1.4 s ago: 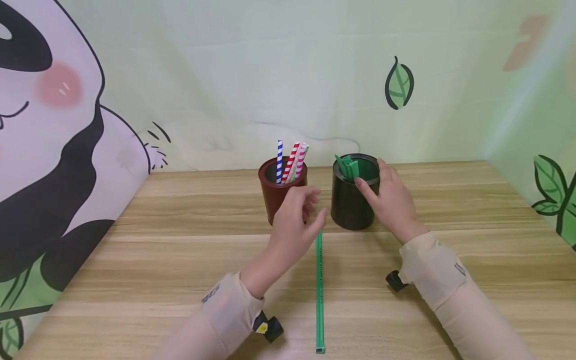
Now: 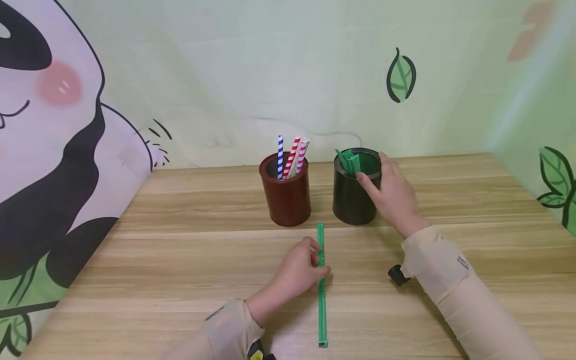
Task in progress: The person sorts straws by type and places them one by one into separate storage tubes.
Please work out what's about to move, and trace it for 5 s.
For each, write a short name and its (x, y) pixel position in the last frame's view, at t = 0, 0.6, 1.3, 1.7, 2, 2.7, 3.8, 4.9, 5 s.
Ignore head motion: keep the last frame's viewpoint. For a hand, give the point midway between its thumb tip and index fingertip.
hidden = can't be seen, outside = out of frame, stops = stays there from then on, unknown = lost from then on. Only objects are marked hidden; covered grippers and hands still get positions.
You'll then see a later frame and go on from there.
green wrapped straw: (322, 285) (321, 286) (318, 283) (326, 274) (324, 259) (307, 188) (317, 127) (344, 159) (344, 160)
left hand: (320, 253) (316, 255) (315, 255) (321, 246) (319, 237) (303, 186) (312, 132) (334, 150) (334, 150)

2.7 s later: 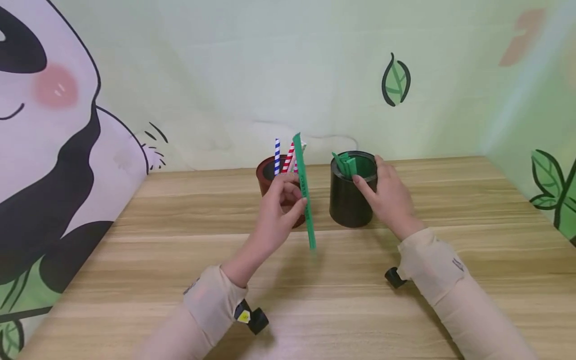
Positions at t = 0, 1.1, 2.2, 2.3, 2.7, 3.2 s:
green wrapped straw: (304, 191) (313, 131) (340, 162) stops
left hand: (300, 189) (308, 136) (330, 153) (330, 153) (323, 154) (291, 159)

